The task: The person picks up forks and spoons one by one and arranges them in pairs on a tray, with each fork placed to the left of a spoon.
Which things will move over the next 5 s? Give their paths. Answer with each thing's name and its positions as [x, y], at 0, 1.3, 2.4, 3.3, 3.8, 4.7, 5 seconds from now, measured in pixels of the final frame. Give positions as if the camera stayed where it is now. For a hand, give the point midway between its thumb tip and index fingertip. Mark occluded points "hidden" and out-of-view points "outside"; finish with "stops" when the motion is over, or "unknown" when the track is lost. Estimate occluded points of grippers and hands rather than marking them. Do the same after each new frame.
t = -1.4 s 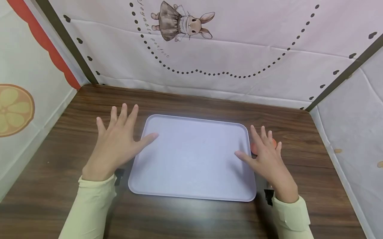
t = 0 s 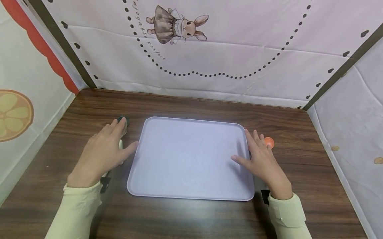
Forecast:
fork with light blue handle: hidden [114, 143] [112, 145] [114, 144] [120, 145] [129, 146] [132, 145]
left hand: [125, 130] [110, 141] [96, 158] [101, 156] [110, 155] [119, 154] [122, 154]
right hand: [231, 143] [232, 146] [236, 155] [242, 158] stops

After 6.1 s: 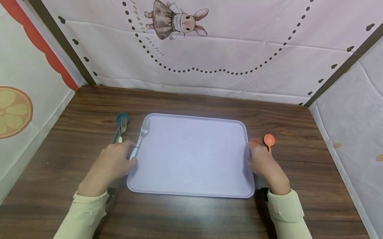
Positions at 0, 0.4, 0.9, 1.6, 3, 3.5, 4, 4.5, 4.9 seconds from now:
fork with light blue handle: [138, 144] [141, 144] [143, 146] [146, 148] stops
left hand: [128, 152] [130, 152] [133, 152] [135, 157] [133, 150] [135, 154] [136, 153] [131, 150] [127, 147]

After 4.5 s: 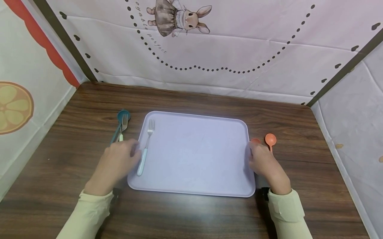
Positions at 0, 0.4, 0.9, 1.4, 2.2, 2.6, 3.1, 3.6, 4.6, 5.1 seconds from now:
left hand: [132, 147] [128, 145] [122, 143] [117, 143] [109, 143] [106, 144] stops

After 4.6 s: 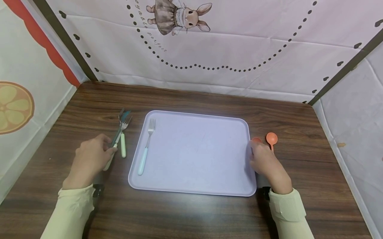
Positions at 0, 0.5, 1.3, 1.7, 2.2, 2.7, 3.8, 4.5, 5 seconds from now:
dark teal spoon: [117, 135] [116, 134] [118, 135] [120, 136] [123, 137] [126, 137] [130, 138] [134, 140] [137, 140]
left hand: [106, 144] [105, 144] [106, 145] [108, 146] [112, 147] [114, 146] [116, 149] [119, 150] [121, 151]

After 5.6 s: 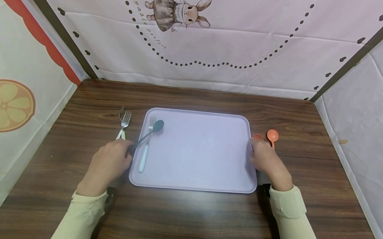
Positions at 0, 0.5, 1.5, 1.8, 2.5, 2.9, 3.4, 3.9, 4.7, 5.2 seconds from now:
dark teal spoon: [141, 140] [143, 143] [154, 146] [157, 148] [158, 146] stops
left hand: [124, 149] [126, 150] [143, 153] [146, 153] [150, 152] [151, 161] [151, 159] [150, 153] [138, 146] [133, 144]

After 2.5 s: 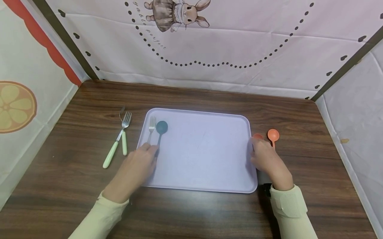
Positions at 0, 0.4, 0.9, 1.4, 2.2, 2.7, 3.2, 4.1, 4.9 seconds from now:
left hand: [150, 152] [151, 161] [152, 159] [150, 153] [138, 147] [134, 144] [128, 143] [115, 143] [107, 152]

